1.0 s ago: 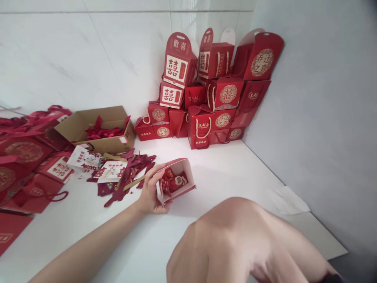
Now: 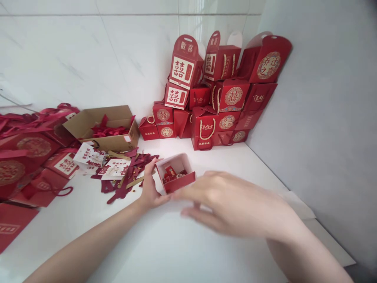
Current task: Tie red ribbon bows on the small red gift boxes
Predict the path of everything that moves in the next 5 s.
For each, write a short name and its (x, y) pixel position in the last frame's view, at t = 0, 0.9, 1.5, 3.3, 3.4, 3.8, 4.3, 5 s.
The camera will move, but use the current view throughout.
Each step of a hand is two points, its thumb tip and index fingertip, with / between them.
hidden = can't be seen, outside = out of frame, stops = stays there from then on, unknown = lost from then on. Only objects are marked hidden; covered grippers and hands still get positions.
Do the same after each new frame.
red satin ribbon: hidden hidden hidden hidden hidden (97, 121) (159, 120) (186, 165)
right hand: (192, 217)/(185, 213) (192, 159)/(179, 157) (181, 191)/(183, 193) (182, 174)/(176, 165) (182, 173)/(175, 165) (183, 173)/(176, 166) (186, 154)/(179, 153) (186, 148)/(184, 144)

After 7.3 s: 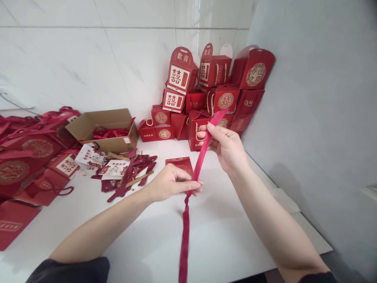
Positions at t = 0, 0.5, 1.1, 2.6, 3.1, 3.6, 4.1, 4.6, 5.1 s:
small red gift box: (180, 169) (180, 169) (180, 169) (180, 169) (177, 177) (177, 179) stops
red satin ribbon: (190, 193) (184, 185) (185, 167) hidden (226, 196) (227, 195) (231, 193) (197, 188) (195, 193)
left hand: (201, 187)/(200, 192) (196, 184)/(187, 182) (191, 177)/(190, 175) (174, 174)/(172, 168) (176, 164)/(179, 169) (180, 167)/(181, 174) (183, 165)/(182, 171) (179, 164)/(180, 153) (170, 164)/(172, 161)
right hand: (209, 125)/(201, 128) (223, 117)/(214, 120) (229, 114)/(220, 118) unknown

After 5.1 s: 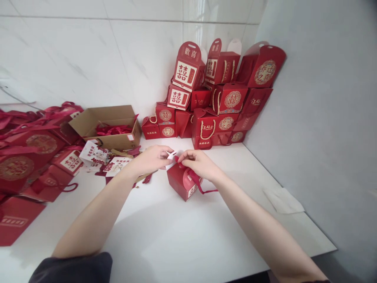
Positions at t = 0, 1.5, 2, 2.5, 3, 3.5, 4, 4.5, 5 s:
red satin ribbon: (202, 191) (215, 189) (207, 180) (195, 191) (206, 171) (197, 172) (193, 170) (195, 164) (197, 137)
left hand: (177, 162)/(178, 159) (154, 143)/(153, 144) (157, 153)/(154, 156) (184, 171)/(175, 168) (176, 168)/(169, 172) (163, 171)/(156, 174) (156, 173)/(151, 177) (155, 156)/(157, 162) (196, 136)/(193, 119)
right hand: (183, 164)/(179, 164) (206, 157)/(205, 159) (205, 174)/(204, 183) (200, 183)/(198, 186) (208, 171)/(207, 169) (212, 178)/(210, 178) (225, 171)/(226, 175) (243, 130)/(243, 135) (209, 122)/(208, 138)

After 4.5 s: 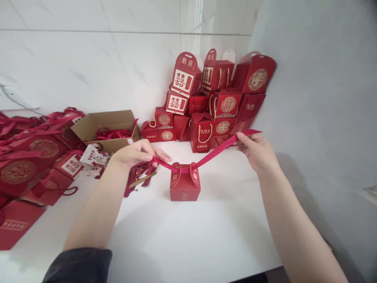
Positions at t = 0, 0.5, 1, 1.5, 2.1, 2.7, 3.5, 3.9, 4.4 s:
small red gift box: (185, 184) (184, 183) (184, 183) (184, 183) (184, 183) (184, 183) (185, 182) (190, 187) (193, 189)
red satin ribbon: (191, 167) (192, 142) (189, 150) (187, 155) (189, 156) (190, 156) (196, 135) (196, 138) (200, 143)
left hand: (154, 160)/(156, 165) (192, 141)/(190, 125) (196, 145)/(194, 132) (196, 145)/(194, 137) (198, 147)/(197, 139) (198, 149)/(197, 140) (189, 166)/(191, 167) (188, 180)/(194, 177) (194, 182)/(197, 181)
right hand: (238, 134)/(238, 138) (204, 127)/(204, 142) (195, 140)/(192, 148) (194, 138)/(194, 149) (196, 138)/(196, 149) (197, 139)/(196, 147) (204, 113)/(201, 122) (200, 111)/(200, 122) (206, 114)/(206, 124)

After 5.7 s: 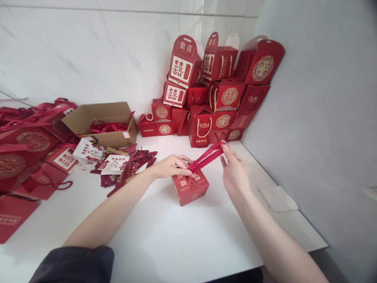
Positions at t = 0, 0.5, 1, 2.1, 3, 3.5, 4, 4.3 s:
red satin ribbon: (205, 158) (185, 177) (167, 190) (191, 173) (197, 178) stops
left hand: (191, 174)/(195, 176) (192, 171)/(188, 180) (193, 173)/(188, 171) (190, 179)/(191, 180) (190, 168)/(193, 169) stops
right hand: (224, 147)/(222, 147) (151, 211)/(141, 212) (161, 177)/(162, 173) (196, 176)/(197, 177) (197, 168)/(193, 170) (201, 169)/(196, 168) (204, 167)/(199, 166) (205, 168)/(199, 165)

